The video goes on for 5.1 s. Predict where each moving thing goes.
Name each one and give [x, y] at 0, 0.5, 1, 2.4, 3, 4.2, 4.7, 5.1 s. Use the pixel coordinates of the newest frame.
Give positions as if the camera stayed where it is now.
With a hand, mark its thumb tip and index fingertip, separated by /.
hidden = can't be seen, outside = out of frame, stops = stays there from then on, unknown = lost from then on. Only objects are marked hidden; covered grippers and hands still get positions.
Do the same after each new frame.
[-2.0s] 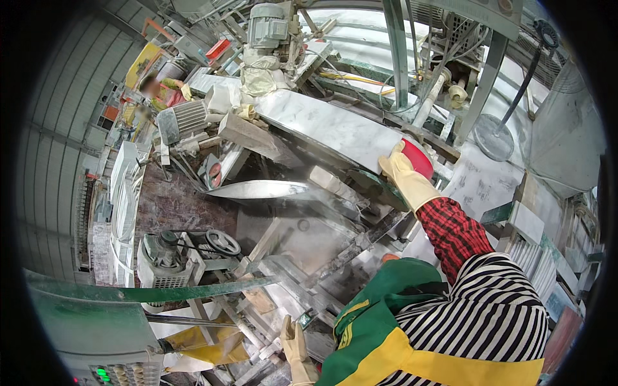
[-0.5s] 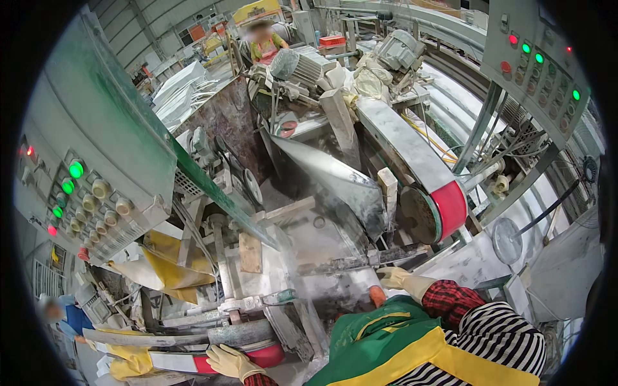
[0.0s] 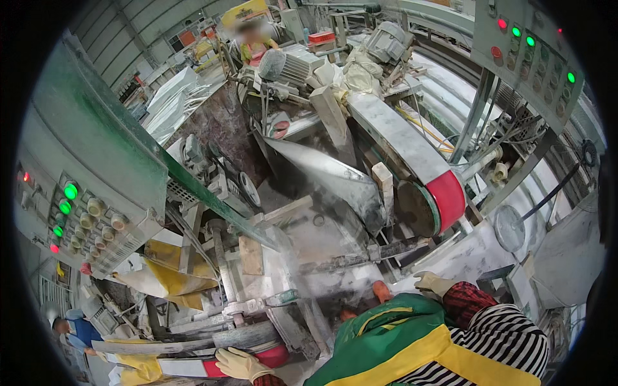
small white stone tile: [193, 368] [193, 368] [193, 368] hidden hidden [439, 172] [429, 168] [429, 168]
left hand: [229, 351]/[221, 354] [232, 351]/[223, 354] [234, 351]/[224, 354] [218, 360]/[204, 368] [239, 363]/[224, 368] [301, 315]/[288, 305] [293, 318]/[283, 307] [233, 338]/[223, 336]
right hand: [412, 285]/[411, 276] [401, 284]/[399, 273] [402, 285]/[398, 276] [392, 285]/[388, 275] [386, 287]/[381, 278] [424, 183]/[438, 176] [439, 182]/[441, 176] [402, 252]/[401, 244]

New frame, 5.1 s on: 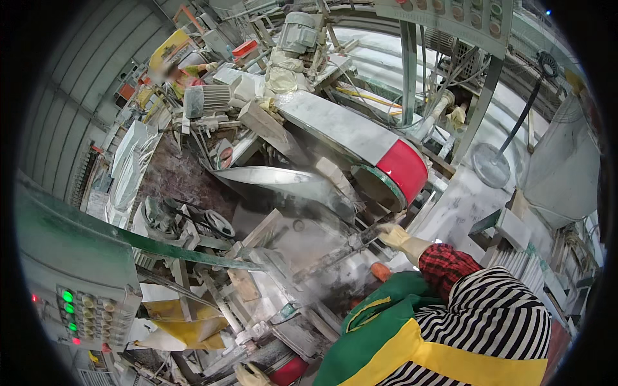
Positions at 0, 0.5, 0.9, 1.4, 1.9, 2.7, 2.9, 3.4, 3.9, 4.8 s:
small white stone tile: hidden outside outside hidden hidden hidden hidden [388, 169] [389, 148] [377, 147]
left hand: [249, 361]/[241, 361] [253, 369]/[242, 371] [255, 368]/[244, 372] [246, 377]/[235, 380] [235, 385]/outside [266, 372]/[253, 372] [285, 321]/[263, 315] [341, 284]/[334, 266] [307, 318]/[300, 310] [241, 367]/[232, 367]
right hand: [383, 232]/[380, 224] [404, 253]/[400, 247] [377, 265]/[369, 257] [404, 255]/[398, 248] [377, 261]/[369, 253] [363, 276]/[358, 269] [330, 276]/[321, 266] [378, 185]/[397, 167] [382, 160]/[398, 154] [417, 256]/[412, 254]

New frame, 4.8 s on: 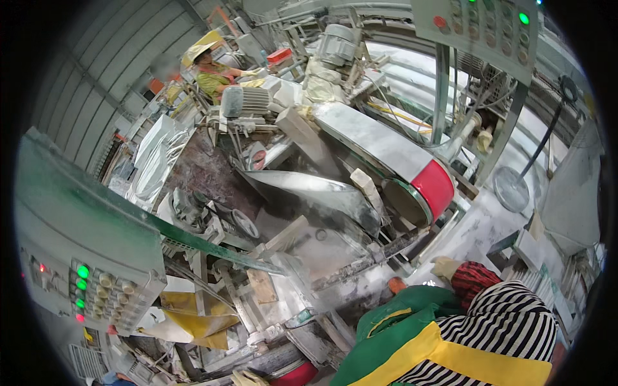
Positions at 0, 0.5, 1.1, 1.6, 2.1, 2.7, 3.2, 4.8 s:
small white stone tile: hidden outside outside hidden hidden hidden hidden [427, 168]
left hand: [250, 371]/[241, 371] [258, 374]/[250, 376] [262, 374]/[252, 376] [262, 373]/[251, 375] [267, 373]/[252, 375] outside [261, 378]/[249, 385] [334, 307]/[331, 300]
right hand: [433, 273]/[428, 271] [395, 275]/[390, 265] [419, 268]/[414, 264] [405, 270]/[399, 262] [413, 274]/[406, 267] [396, 270]/[389, 260] [406, 276]/[403, 269] [410, 180]/[408, 184]

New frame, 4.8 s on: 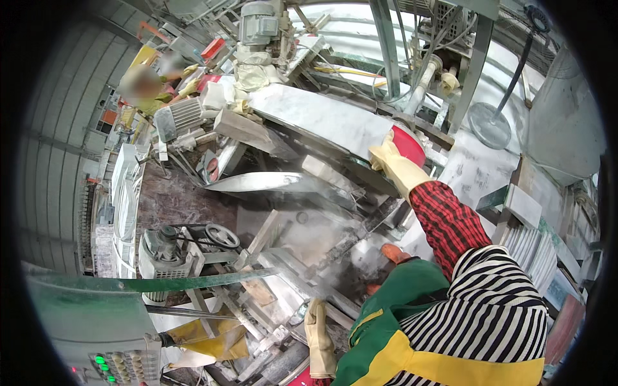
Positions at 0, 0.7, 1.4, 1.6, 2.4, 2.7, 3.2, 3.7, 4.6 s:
small white stone tile: [380, 138] [349, 139] stops
left hand: [319, 313]/[317, 304] outside outside outside outside outside [289, 384]/outside [288, 385]/outside outside
right hand: [366, 154]/[366, 156] [424, 235]/[413, 231] [373, 251]/[362, 246] [385, 243]/[377, 237] [388, 241]/[381, 233] [388, 243]/[385, 235] [391, 245]/[383, 239] stops

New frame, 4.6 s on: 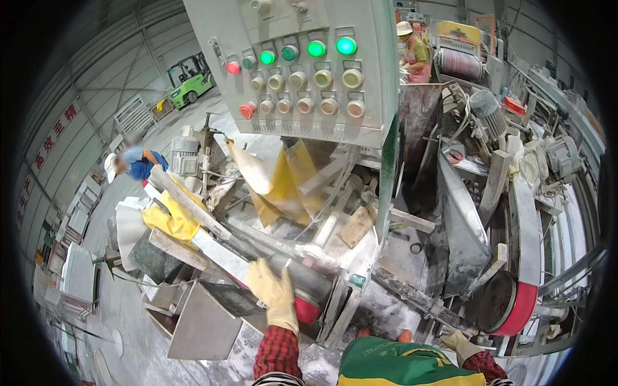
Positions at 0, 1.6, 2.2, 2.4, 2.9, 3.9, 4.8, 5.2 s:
small white stone tile: [242, 271] [509, 285] [534, 289] [533, 284] [528, 277] stops
small white stone tile: hidden [242, 263] [242, 263] [242, 263] [242, 263] [224, 260] [274, 289] [420, 274]
left hand: [283, 271]/[265, 265] [331, 264]/[321, 262] [277, 308]/[274, 280] [276, 293]/[271, 282] [289, 288]/[271, 275] [252, 264]/[232, 258] [287, 298]/[271, 291] [405, 295]/[397, 268]
right hand: [439, 338]/[439, 331] [496, 296]/[505, 285] [517, 293]/[528, 293] [519, 285]/[530, 289] [520, 291]/[516, 288] [456, 311]/[457, 300] [423, 318]/[422, 308] [415, 294]/[414, 280]

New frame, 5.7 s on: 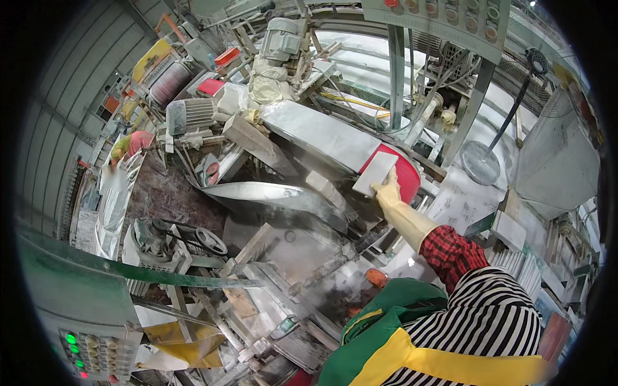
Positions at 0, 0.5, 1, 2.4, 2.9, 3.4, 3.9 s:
small white stone tile: [376, 174] [387, 161] [384, 154] stops
left hand: [260, 376]/[242, 373] outside [258, 384]/outside [255, 385]/outside [266, 376]/[250, 381] [275, 373]/[254, 379] [274, 373]/[250, 381]
right hand: [373, 186]/[390, 165] [381, 170]/[395, 159] [384, 182]/[396, 164] [369, 263]/[360, 253] [380, 262]/[374, 252] [426, 252]/[423, 245] [388, 256]/[385, 249]

